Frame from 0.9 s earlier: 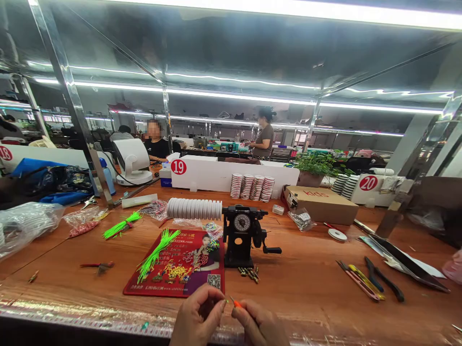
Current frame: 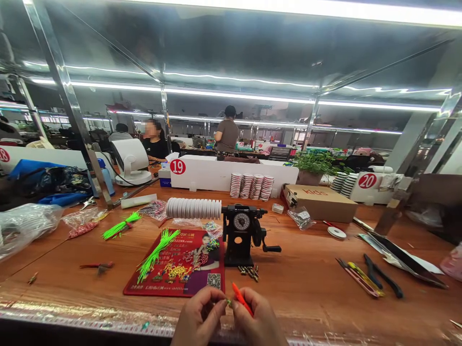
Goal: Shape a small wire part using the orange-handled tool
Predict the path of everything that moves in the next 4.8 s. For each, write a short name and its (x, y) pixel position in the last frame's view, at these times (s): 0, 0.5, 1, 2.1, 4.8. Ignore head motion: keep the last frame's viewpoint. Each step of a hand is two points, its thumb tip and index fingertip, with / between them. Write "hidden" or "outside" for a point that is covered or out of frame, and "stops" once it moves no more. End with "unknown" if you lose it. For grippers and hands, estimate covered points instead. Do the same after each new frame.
small green wire part with brass tip: (229, 302) (228, 301) (227, 306) (230, 303) (226, 263)
left hand: (227, 300)/(227, 307) (226, 301)/(226, 307) (229, 303)/(227, 310) (230, 298)/(228, 299) (228, 265)/(224, 268)

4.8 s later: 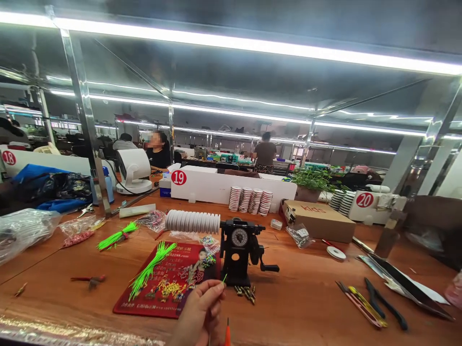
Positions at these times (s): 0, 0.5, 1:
small green wire part with brass tip: (224, 281) (225, 285) (225, 302)
left hand: (226, 283)/(222, 286) (227, 287)/(224, 291) (225, 302)/(224, 309)

